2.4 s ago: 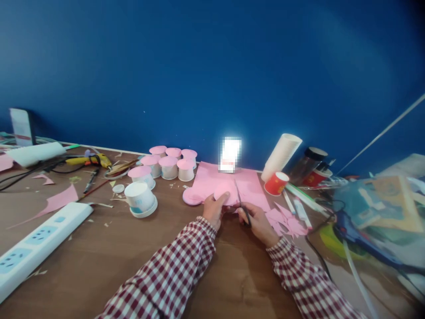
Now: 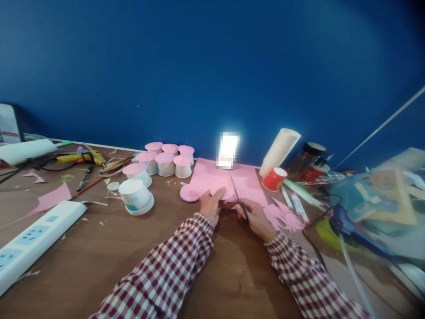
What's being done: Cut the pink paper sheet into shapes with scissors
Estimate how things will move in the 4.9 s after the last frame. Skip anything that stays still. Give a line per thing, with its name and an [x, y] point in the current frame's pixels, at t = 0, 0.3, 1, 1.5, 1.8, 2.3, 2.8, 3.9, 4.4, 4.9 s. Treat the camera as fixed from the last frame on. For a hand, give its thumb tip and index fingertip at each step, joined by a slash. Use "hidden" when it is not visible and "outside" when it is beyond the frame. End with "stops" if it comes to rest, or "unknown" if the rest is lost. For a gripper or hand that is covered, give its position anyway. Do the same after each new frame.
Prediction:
round pink paper cutout: [222, 188] [222, 188] [221, 187] [221, 187] [220, 187] [220, 187] [219, 187] [198, 180] [187, 192] [187, 193]
left hand: [227, 187]/[224, 188] [226, 186]/[223, 187] [226, 186]/[223, 187] [224, 186]/[221, 186] [223, 185]/[220, 186] [222, 184]/[220, 184] [222, 184]/[219, 184] [200, 179]/[191, 168] [179, 193]/[179, 188] [184, 191]/[182, 188]
right hand: [235, 205]/[233, 208] [235, 205]/[234, 209] [235, 206]/[233, 209] [235, 206]/[233, 207] [234, 206]/[232, 207] [234, 207]/[231, 208] [234, 207]/[232, 209] [242, 198]/[237, 198] stops

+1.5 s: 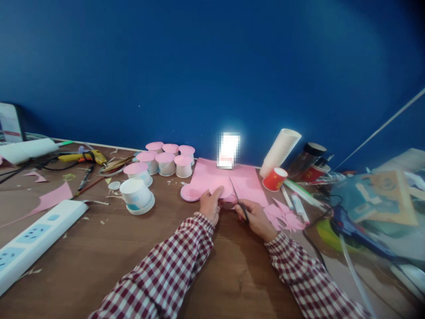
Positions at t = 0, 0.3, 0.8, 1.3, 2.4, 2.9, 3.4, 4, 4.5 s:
round pink paper cutout: [221, 187] [220, 187] [220, 187] [219, 187] [199, 179] [188, 192] stops
left hand: [225, 185]/[222, 186] [224, 185]/[221, 186] [222, 184]/[220, 184] [222, 184]/[220, 184] [201, 179]/[191, 168] [180, 192]/[180, 188] [184, 191]/[182, 187] [193, 200]/[183, 187] [196, 201]/[185, 181]
right hand: [235, 206]/[233, 207] [235, 206]/[232, 207] [234, 207]/[232, 207] [234, 207]/[232, 209] [243, 198]/[238, 198] stops

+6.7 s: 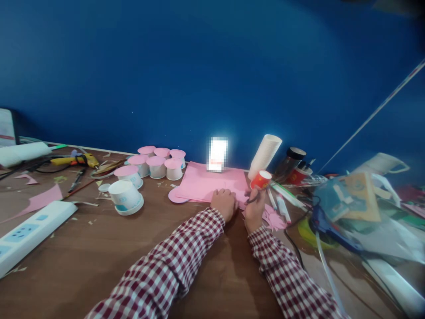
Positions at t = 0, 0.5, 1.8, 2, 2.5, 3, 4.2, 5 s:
black-handled scissors: [254, 197] [254, 196] [253, 196] [254, 196] [248, 194] [238, 192] [229, 198] [226, 198]
square pink paper piece: [227, 188] [227, 188] [226, 188] [226, 186] [216, 176] [208, 182] stops
left hand: [238, 201]/[235, 198] [239, 200]/[236, 196] [235, 201]/[234, 195] [233, 197]/[235, 192] [211, 179]/[210, 181] [205, 188]/[203, 187] [210, 188]/[208, 187] [209, 188]/[206, 188]
right hand: [256, 189]/[252, 189] [255, 189]/[251, 189] [254, 189]/[251, 186] [253, 189]/[251, 187] [244, 190]/[246, 184] [232, 194]/[236, 186] [224, 200]/[229, 199] [221, 202]/[225, 193]

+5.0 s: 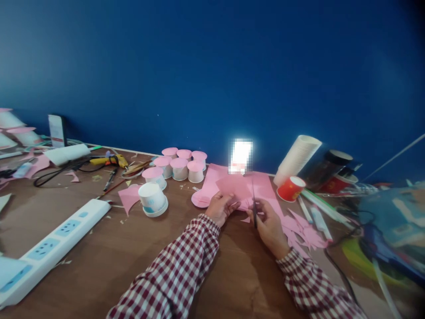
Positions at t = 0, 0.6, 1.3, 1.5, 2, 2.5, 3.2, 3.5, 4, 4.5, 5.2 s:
right hand: [249, 210]/[252, 200] [249, 210]/[251, 201] [249, 210]/[251, 201] [249, 210]/[250, 201] [249, 210]/[249, 202] [248, 210]/[249, 202] [247, 211]/[248, 201] [247, 209]/[246, 200] [243, 213]/[241, 201] stops

